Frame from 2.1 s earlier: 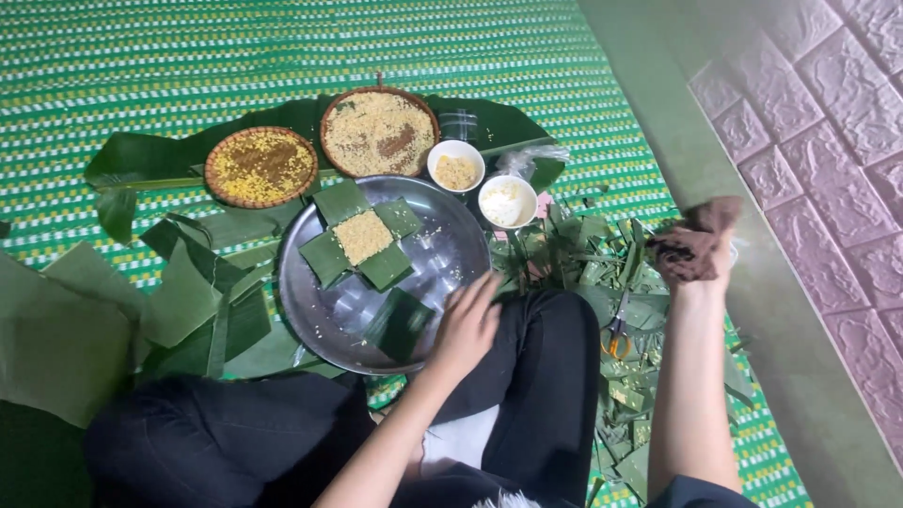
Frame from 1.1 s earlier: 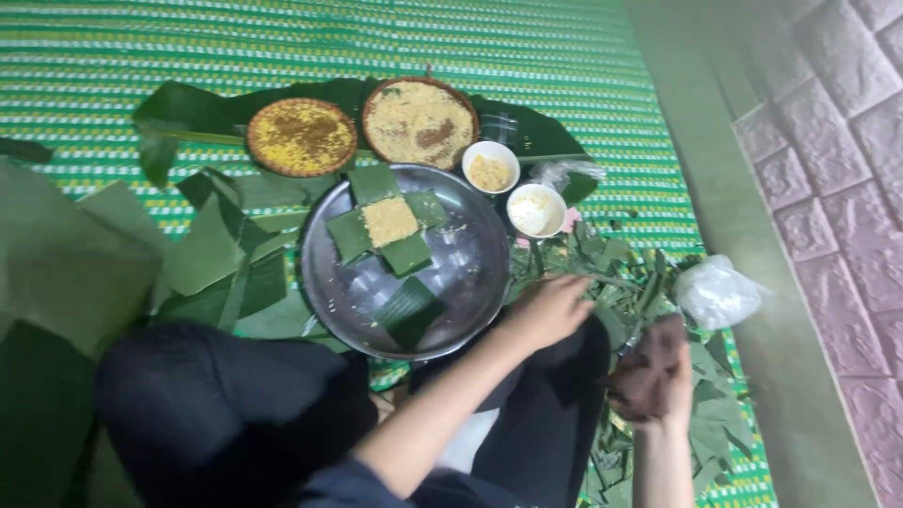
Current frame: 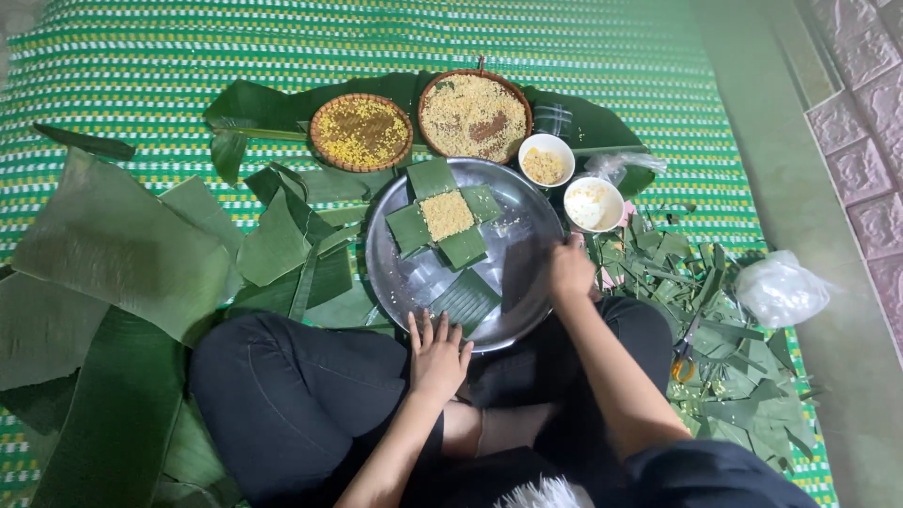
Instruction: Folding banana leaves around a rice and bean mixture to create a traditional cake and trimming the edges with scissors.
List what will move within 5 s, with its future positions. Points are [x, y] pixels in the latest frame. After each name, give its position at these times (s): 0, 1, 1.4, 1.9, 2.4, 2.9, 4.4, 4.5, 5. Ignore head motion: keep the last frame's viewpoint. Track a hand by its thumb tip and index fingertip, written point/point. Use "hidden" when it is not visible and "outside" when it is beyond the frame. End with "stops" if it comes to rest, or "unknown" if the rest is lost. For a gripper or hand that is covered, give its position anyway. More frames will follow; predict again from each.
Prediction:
brown cloth: [529, 268] [475, 286] [502, 280] [487, 295] [451, 300] [447, 296] [471, 298] [486, 286] [464, 293]
right hand: [559, 259]/[556, 255] [487, 280]/[492, 266] [507, 279]/[508, 263] [488, 302]/[486, 295] [455, 310]/[454, 299] [448, 314]/[446, 299] [466, 305]/[471, 290] [481, 287]/[487, 273] [467, 304]/[463, 288]

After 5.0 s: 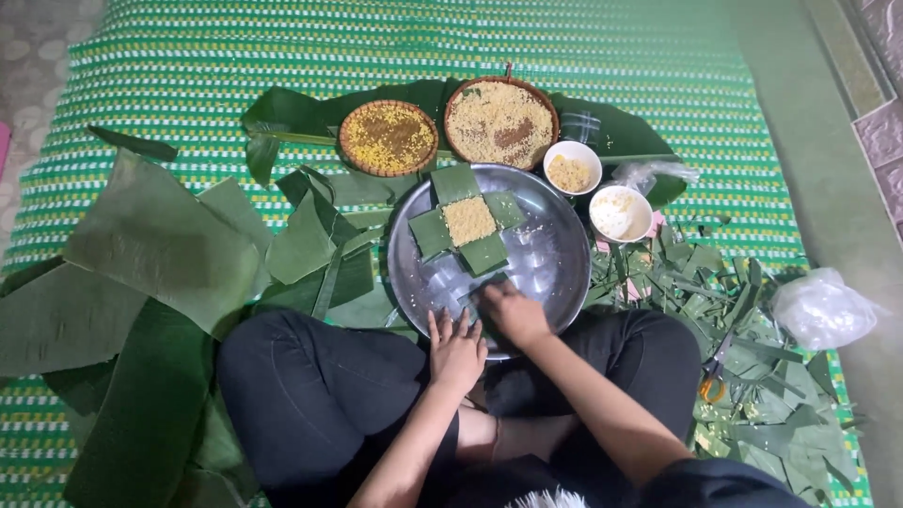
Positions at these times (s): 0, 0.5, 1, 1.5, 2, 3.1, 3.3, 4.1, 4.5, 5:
brown cloth: [490, 299] [479, 308] [501, 295] [546, 269] [644, 277] [599, 275] [513, 299] [509, 303] [503, 298] [488, 296]
left hand: [483, 340]/[478, 325] [483, 341]/[477, 328] [486, 338]/[480, 323] [491, 338]/[484, 321] [510, 278]/[503, 284] [492, 339]/[483, 324] stops
right hand: [492, 310]/[488, 295] [481, 328]/[485, 309] [505, 291]/[512, 278] [562, 266]/[561, 268] [673, 254]/[656, 263] [593, 260]/[603, 247] [507, 300]/[518, 296] [511, 294]/[515, 296] [503, 286]/[502, 284] [492, 334]/[485, 307]

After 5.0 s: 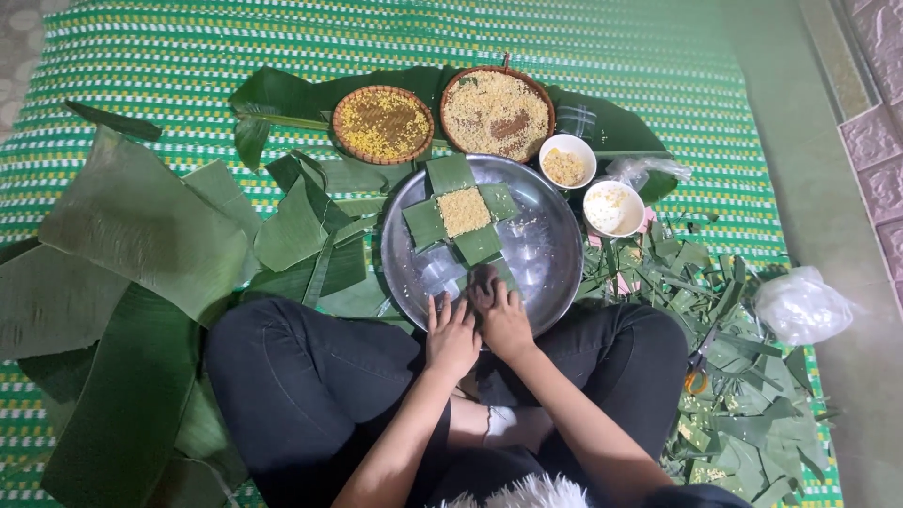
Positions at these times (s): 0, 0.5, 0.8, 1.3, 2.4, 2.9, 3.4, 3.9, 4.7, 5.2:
brown cloth: [483, 288] [489, 286] [510, 276] [497, 289] [507, 286] [510, 289] [653, 303] [657, 316] [639, 321] [473, 308]
small square piece of banana leaf: [490, 285] [480, 289] [484, 292] [482, 291] [483, 286] [484, 286] [499, 283] [505, 281] [473, 300] [478, 295]
left hand: [479, 332]/[473, 314] [480, 329]/[474, 313] [478, 331]/[475, 310] [478, 331]/[474, 311] [477, 329]/[476, 309] [477, 330]/[476, 309] [493, 302]/[504, 289] [521, 281]/[522, 279] [455, 298]/[439, 290] [461, 338]/[454, 331]
right hand: [485, 325]/[479, 298] [496, 307]/[494, 265] [525, 291]/[522, 287] [515, 303]/[515, 308] [531, 293]/[529, 299] [537, 298]/[537, 304] [670, 310]/[650, 292] [674, 298]/[653, 302] [649, 300]/[630, 304] [472, 325]/[477, 323]

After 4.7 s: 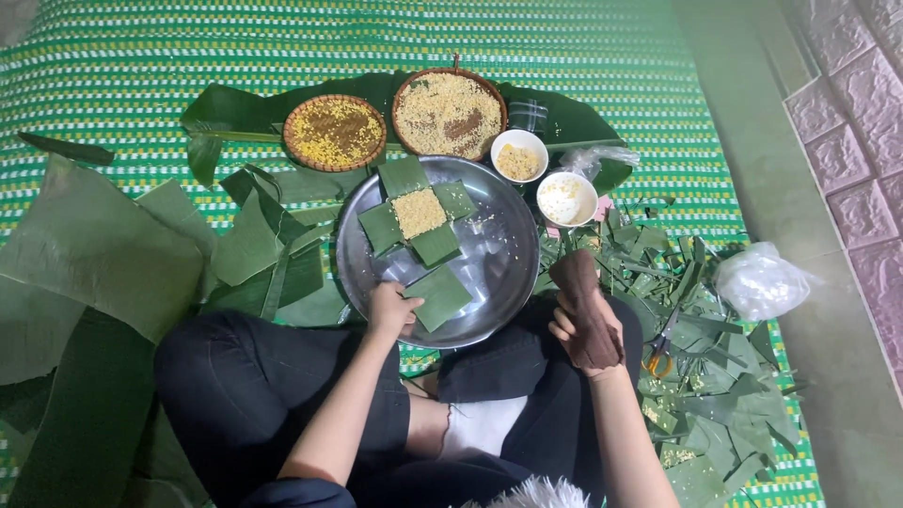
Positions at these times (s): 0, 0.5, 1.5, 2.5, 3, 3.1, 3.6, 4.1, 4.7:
brown cloth: [586, 306] [432, 305] [473, 277] [490, 267] [451, 286] [481, 271] [478, 272] [579, 259] [482, 262]
small square piece of banana leaf: [437, 298] [439, 293] [436, 299] [441, 302] [436, 305] [443, 303] [442, 301] [449, 297] [398, 305]
left hand: [418, 298]/[403, 291] [424, 337]/[418, 331] [425, 331]/[418, 316] [429, 331]/[425, 318] [430, 331]/[427, 318] [430, 331]/[427, 318] [429, 330]/[427, 318] [449, 311]/[439, 276] [407, 313]/[395, 300]
right hand: [594, 285]/[576, 290] [431, 323]/[436, 321] [469, 275]/[472, 272] [501, 280]/[500, 273] [472, 303]/[473, 301] [490, 286]/[490, 279] [494, 286]/[493, 286] [596, 249]/[584, 254] [487, 279]/[483, 246]

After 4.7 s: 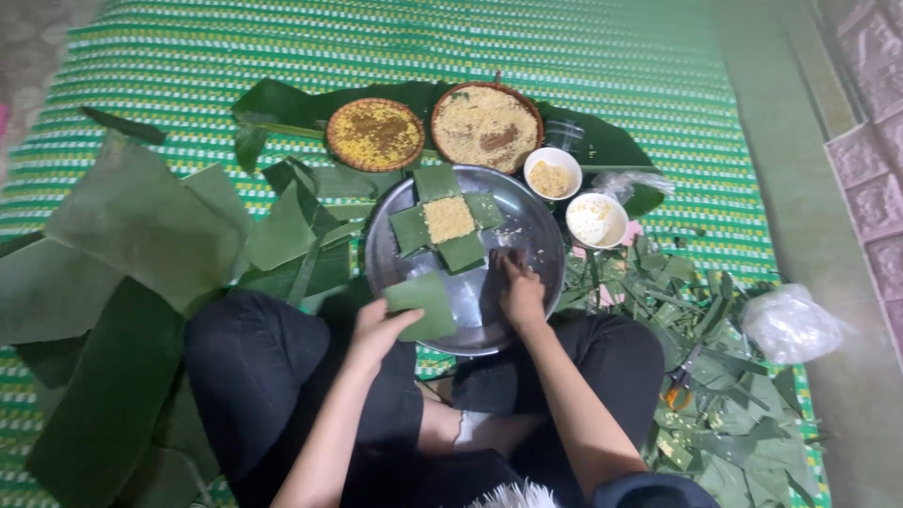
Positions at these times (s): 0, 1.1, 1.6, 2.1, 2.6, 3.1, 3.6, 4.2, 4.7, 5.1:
brown cloth: [501, 275] [489, 288] [449, 302] [431, 303] [468, 291] [485, 285] [470, 288] [487, 285] [446, 304] [442, 298]
small square piece of banana leaf: [419, 308] [447, 306] [434, 299] [447, 298] [442, 299] [440, 296] [440, 298] [444, 297] [444, 292] [450, 291]
left hand: [427, 317]/[416, 303] [431, 328]/[428, 315] [446, 343]/[438, 324] [445, 346]/[433, 326] [444, 345]/[435, 323] [442, 345]/[433, 321] [441, 349]/[432, 325] [443, 349]/[435, 328] [442, 349]/[431, 336] [444, 347]/[431, 337]
right hand: [505, 293]/[504, 260] [494, 293]/[497, 277] [456, 308]/[455, 302] [435, 316]/[431, 310] [473, 306]/[468, 281] [488, 299]/[480, 275] [480, 301]/[479, 295] [498, 302]/[500, 298] [462, 320]/[467, 308] [450, 310]/[439, 279]

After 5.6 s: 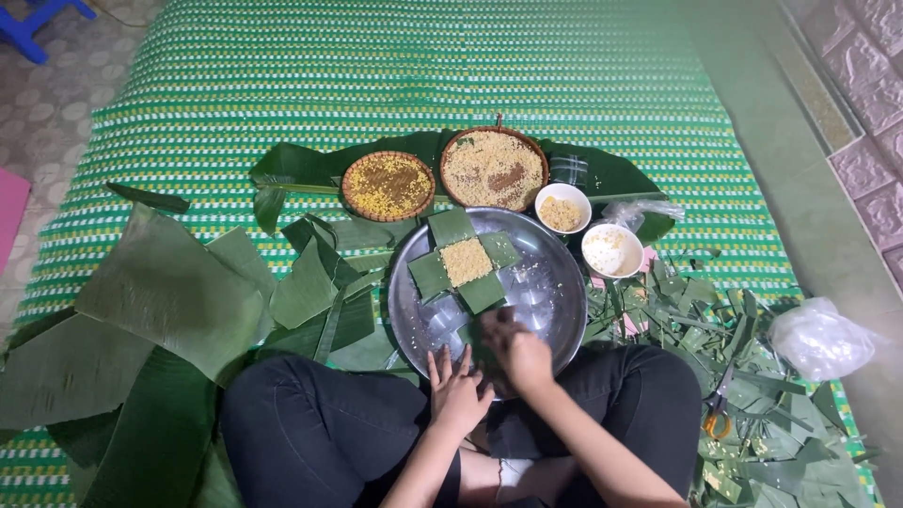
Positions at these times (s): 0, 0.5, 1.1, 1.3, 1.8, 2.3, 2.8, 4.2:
brown cloth: [494, 334] [512, 324] [514, 324] [476, 340] [492, 341] [571, 314] [552, 307] [554, 280]
small square piece of banana leaf: [484, 336] [485, 337] [484, 336] [488, 334] [481, 334] [492, 341] [500, 351] [529, 295]
left hand: [488, 390]/[476, 373] [489, 389]/[479, 366] [489, 390]/[480, 368] [487, 389]/[477, 376] [489, 389]/[479, 368] [479, 359]/[459, 334] [485, 360]/[480, 346] [438, 256]/[434, 248]
right hand: [497, 340]/[496, 329] [509, 325]/[519, 315] [512, 335]/[512, 335] [479, 355]/[468, 342] [505, 349]/[502, 344] [574, 300]/[586, 269] [560, 301]/[576, 272] [517, 301]/[512, 296]

